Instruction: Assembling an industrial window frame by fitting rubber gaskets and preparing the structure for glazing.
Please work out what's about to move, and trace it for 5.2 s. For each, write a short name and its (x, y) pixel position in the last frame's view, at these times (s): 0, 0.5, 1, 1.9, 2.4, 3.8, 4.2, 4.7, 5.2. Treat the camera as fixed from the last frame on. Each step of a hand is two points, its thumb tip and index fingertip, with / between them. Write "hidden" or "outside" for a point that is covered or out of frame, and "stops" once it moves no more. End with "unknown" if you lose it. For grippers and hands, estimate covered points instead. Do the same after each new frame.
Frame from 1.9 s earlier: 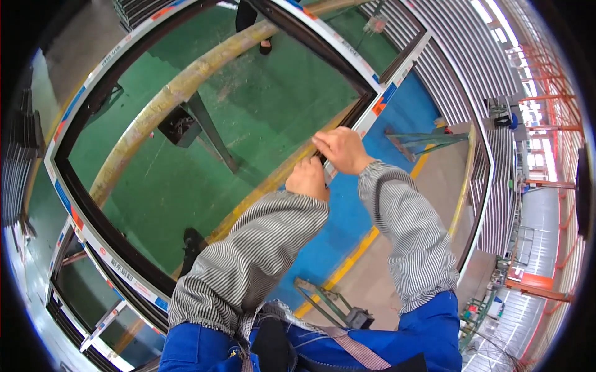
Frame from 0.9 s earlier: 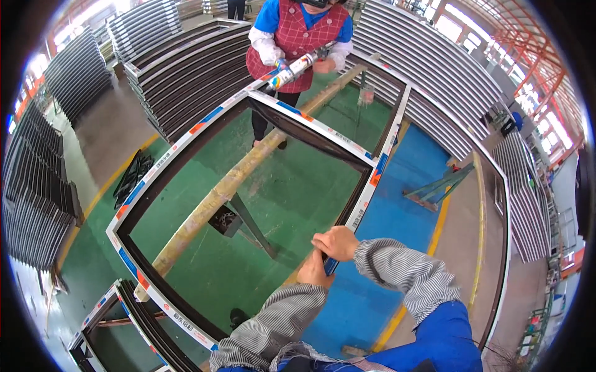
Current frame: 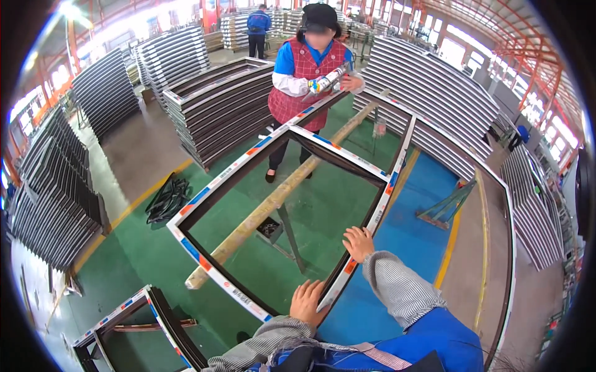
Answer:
left hand: (327, 306)/(321, 281) (179, 321)/(169, 304) (124, 294)/(117, 280) (98, 217)/(95, 213) (138, 125)/(139, 117) (262, 101)/(270, 99) (288, 111)/(296, 110) (316, 120)/(327, 121) (330, 124)/(339, 126)
right hand: (343, 242)/(345, 234) (268, 291)/(279, 275) (171, 246)/(171, 227) (147, 180)/(153, 171) (161, 150)/(169, 148) (251, 122)/(255, 127) (274, 122)/(279, 126) (288, 126)/(291, 132) (306, 127)/(309, 129)

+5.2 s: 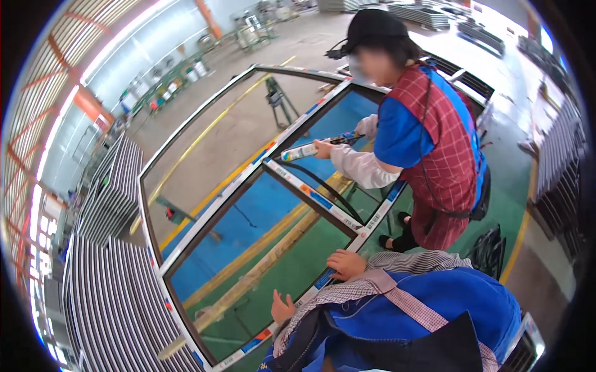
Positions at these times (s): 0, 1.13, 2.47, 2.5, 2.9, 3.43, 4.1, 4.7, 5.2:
black rubber gasket strip: (322, 184) (322, 184) (320, 195) stops
left hand: (288, 296)/(274, 291) (294, 294)/(283, 288) (313, 187)/(315, 188) (311, 188)/(313, 190) stops
right hand: (332, 275)/(329, 264) (331, 271)/(337, 267) (334, 202)/(337, 203) (332, 203)/(335, 204) (331, 205)/(333, 204) stops

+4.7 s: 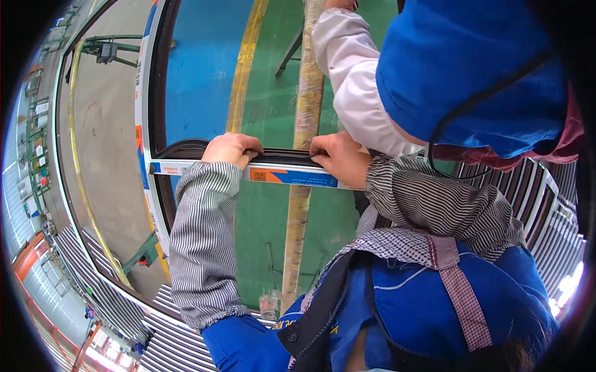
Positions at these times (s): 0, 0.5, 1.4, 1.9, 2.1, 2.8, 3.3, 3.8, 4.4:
left hand: (252, 153)/(256, 148) (250, 153)/(259, 149) (275, 181)/(271, 154) (301, 182)/(298, 158) (305, 184)/(306, 162) (336, 187)/(340, 166) (352, 179)/(358, 169) (376, 179)/(375, 175) (380, 191)/(393, 174)
right hand: (314, 159)/(314, 154) (315, 156)/(314, 155) (287, 187)/(287, 158) (329, 187)/(328, 159) (334, 185)/(328, 165) (359, 190)/(359, 170) (376, 190)/(369, 170) (427, 186)/(432, 162) (433, 181)/(435, 164)

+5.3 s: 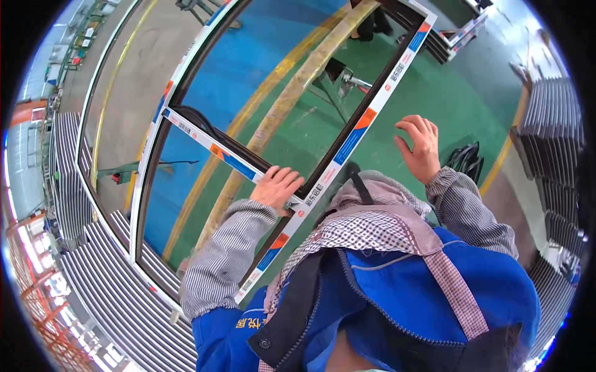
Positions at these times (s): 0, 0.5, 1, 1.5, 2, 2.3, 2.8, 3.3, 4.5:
black rubber gasket strip: (233, 146) (233, 146) (210, 133) (207, 135) (202, 131) (199, 132) (196, 124) (188, 117) (185, 112)
left hand: (288, 211)/(299, 180) (247, 160)/(211, 157) (212, 125)/(185, 142) (200, 133)/(186, 143) (200, 128)/(178, 139) (200, 131)/(180, 140) (198, 126)/(182, 137) (189, 120)/(176, 132) (173, 112)/(158, 126)
right hand: (399, 139)/(399, 127) (297, 82)/(289, 75) (194, 119)/(199, 117) (192, 126)/(196, 127) (191, 124)/(196, 126) (201, 121)/(189, 120) (194, 122)/(177, 127) (184, 120)/(171, 124) (198, 72)/(180, 66)

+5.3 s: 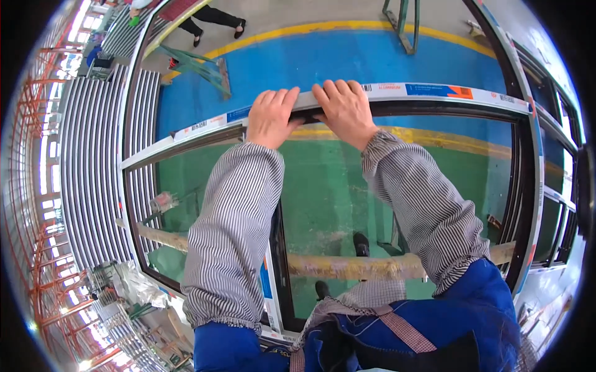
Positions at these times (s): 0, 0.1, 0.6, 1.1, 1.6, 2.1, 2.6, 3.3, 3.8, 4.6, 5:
left hand: (299, 117)/(297, 87) (279, 123)/(273, 93) (272, 121)/(264, 94) (387, 115)/(392, 75) (353, 113)/(354, 76) (340, 111)/(336, 80) (323, 108)/(326, 75) (275, 135)/(247, 97) (253, 224)/(248, 201) (279, 184)/(286, 184) (279, 186)/(285, 183)
right hand: (317, 113)/(317, 88) (305, 117)/(307, 92) (313, 106)/(309, 90) (417, 107)/(420, 80) (406, 110)/(413, 80) (362, 112)/(369, 88) (405, 98)/(406, 83) (470, 131)/(482, 107) (314, 236)/(317, 225) (282, 210)/(287, 207) (281, 211)/(286, 209)

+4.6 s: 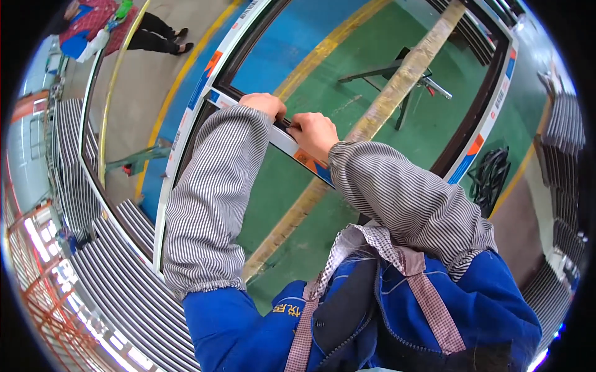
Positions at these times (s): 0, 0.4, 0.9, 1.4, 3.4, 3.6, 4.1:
black rubber gasket strip: (286, 124) (285, 122) (280, 120) (276, 122) (291, 122) (315, 147) (343, 157)
left hand: (270, 119)/(275, 118) (272, 120)/(274, 117) (290, 123)/(278, 124) (284, 119)/(272, 117) (263, 93)/(265, 95) (275, 113)/(273, 115) (322, 146)/(317, 149)
right hand: (290, 131)/(292, 128) (291, 131)/(294, 129) (286, 152)/(290, 133) (294, 153)/(301, 135) (305, 164)/(314, 140) (439, 141)/(448, 123) (444, 143)/(447, 131)

